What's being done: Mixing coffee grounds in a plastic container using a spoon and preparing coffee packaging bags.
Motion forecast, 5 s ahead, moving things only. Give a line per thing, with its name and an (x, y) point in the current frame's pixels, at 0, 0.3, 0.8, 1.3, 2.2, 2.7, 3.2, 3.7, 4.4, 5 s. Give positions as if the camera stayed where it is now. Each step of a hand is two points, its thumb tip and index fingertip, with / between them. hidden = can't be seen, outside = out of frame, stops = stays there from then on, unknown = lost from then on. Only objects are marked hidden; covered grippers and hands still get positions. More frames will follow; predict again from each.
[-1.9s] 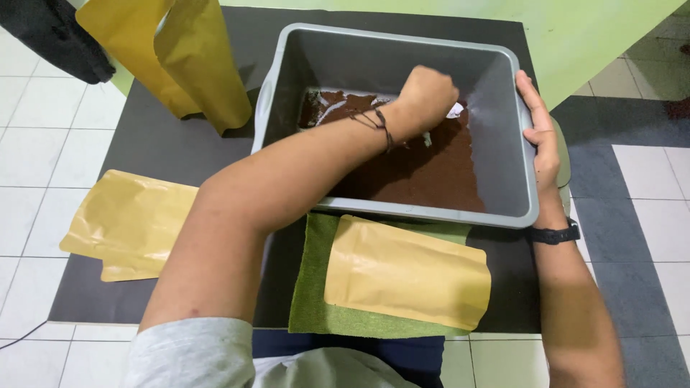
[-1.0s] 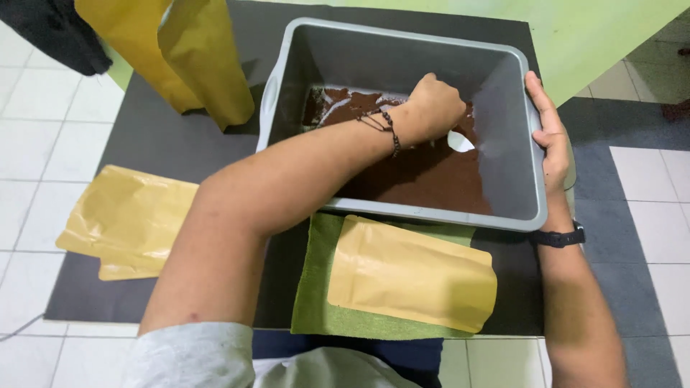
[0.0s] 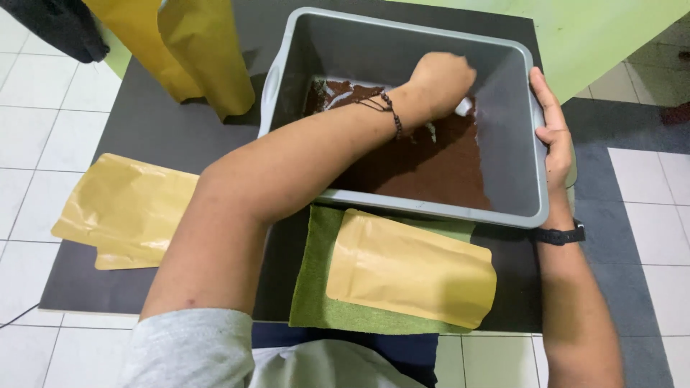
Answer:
white plastic spoon: (463, 107) (461, 111) (458, 120) (438, 133) (466, 136) (468, 116) (465, 104) (458, 124) (466, 149) (460, 132)
left hand: (446, 91)/(448, 102) (434, 72)/(442, 89) (447, 91)/(439, 101) (443, 109)/(431, 98) (468, 122)/(455, 118) (448, 93)/(449, 106) (437, 93)/(448, 104) (464, 121)/(442, 102) (473, 116)/(468, 120) (451, 101)/(442, 116)

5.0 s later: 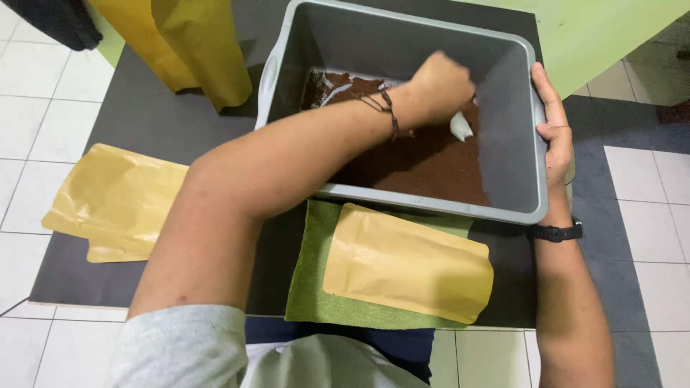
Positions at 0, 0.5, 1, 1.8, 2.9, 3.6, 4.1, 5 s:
white plastic spoon: (459, 125) (464, 105) (446, 108) (473, 140) (458, 133) (454, 120) (456, 119) (460, 117)
left hand: (450, 94)/(441, 109) (449, 83)/(450, 101) (446, 84)/(432, 83) (481, 108)/(468, 116) (459, 100)/(450, 108) (442, 96)/(437, 106) (450, 99)/(443, 99) (458, 90)/(451, 101)
right hand: (540, 123)/(532, 70) (546, 123)/(537, 71) (545, 122)/(533, 70) (541, 122)/(532, 70) (542, 120)/(533, 69) (500, 71)/(533, 43) (494, 78)/(537, 49) (495, 97)/(532, 50)

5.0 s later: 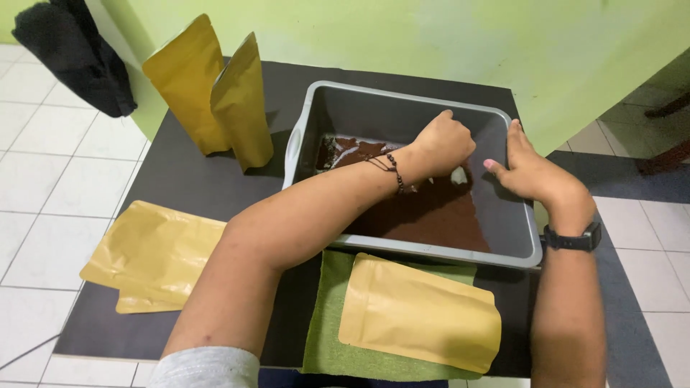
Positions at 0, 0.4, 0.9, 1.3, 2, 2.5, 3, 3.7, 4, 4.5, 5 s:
white plastic spoon: (458, 175) (456, 185) (452, 170) (453, 155) (456, 160) (449, 151) (449, 168) (455, 187) (462, 205) (456, 216) (457, 229)
left hand: (455, 152)/(450, 161) (458, 158)/(453, 166) (441, 150)/(438, 152) (441, 143)/(435, 145) (443, 150)/(432, 144) (433, 147)/(424, 146) (441, 158)/(428, 155) (453, 173)/(442, 168) (458, 188)/(446, 179) (462, 197)/(450, 188) (464, 227)/(451, 207)
right hand: (489, 160)/(516, 122) (497, 159)/(517, 120) (499, 143)/(517, 121) (498, 149)/(517, 125) (500, 151)/(517, 126) (496, 149)/(514, 126) (496, 147)/(514, 124) (499, 149)/(517, 125) (496, 154)/(515, 125) (493, 156)/(514, 126) (493, 162)/(514, 127)

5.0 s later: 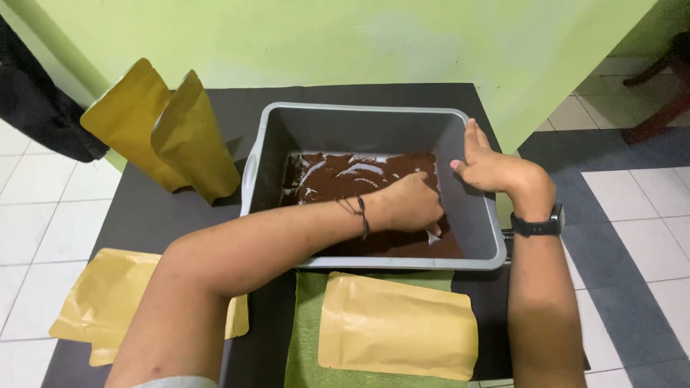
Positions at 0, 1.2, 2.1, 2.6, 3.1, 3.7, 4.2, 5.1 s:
white plastic spoon: (432, 235) (438, 221) (430, 193) (423, 165) (405, 175) (437, 195) (432, 169) (410, 173)
left hand: (438, 233)/(423, 214) (446, 219)/(427, 201) (431, 175)/(422, 185) (408, 158)/(405, 167) (405, 164)/(388, 159) (425, 172)/(418, 181) (422, 158)/(414, 161) (403, 153)/(398, 163)
right hand: (455, 165)/(472, 126) (465, 161)/(470, 125) (472, 158)/(467, 130) stops

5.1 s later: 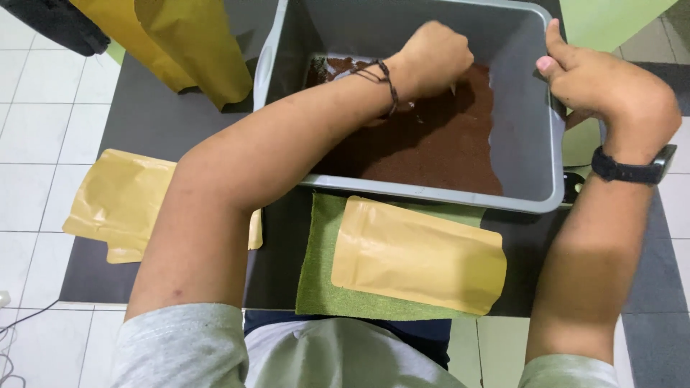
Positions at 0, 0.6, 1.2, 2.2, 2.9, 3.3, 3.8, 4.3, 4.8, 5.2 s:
white plastic spoon: (453, 88) (436, 109) (465, 101) (460, 93) (470, 150) (472, 112) (465, 88) (467, 78) (462, 123) (455, 150)
left hand: (448, 62)/(440, 75) (438, 99)/(415, 80) (453, 82)/(449, 83) (459, 77)/(443, 78) (478, 132)/(465, 117) (467, 83)/(457, 85) (449, 65)/(446, 70) (449, 60)/(443, 73) (464, 104)/(444, 86) (467, 149)/(440, 134)

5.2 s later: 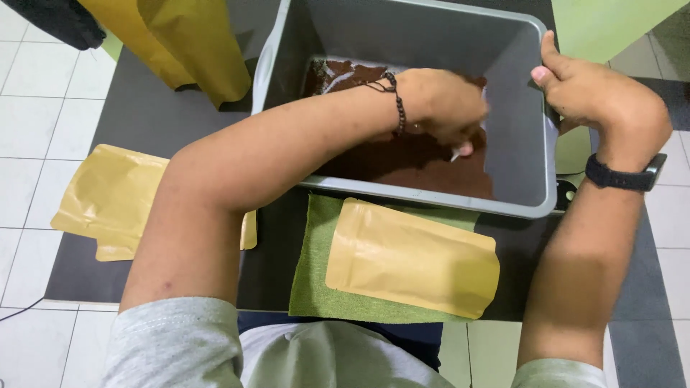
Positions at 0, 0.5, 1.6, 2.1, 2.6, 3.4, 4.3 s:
white plastic spoon: (456, 154) (463, 151) (462, 105) (460, 85) (453, 96) (465, 86) (474, 154)
left hand: (468, 154)/(441, 138) (470, 131)/(460, 116) (457, 82)/(448, 80) (454, 74)/(438, 77) (450, 88)/(432, 81) (455, 65)/(451, 78) (491, 160)/(455, 150)

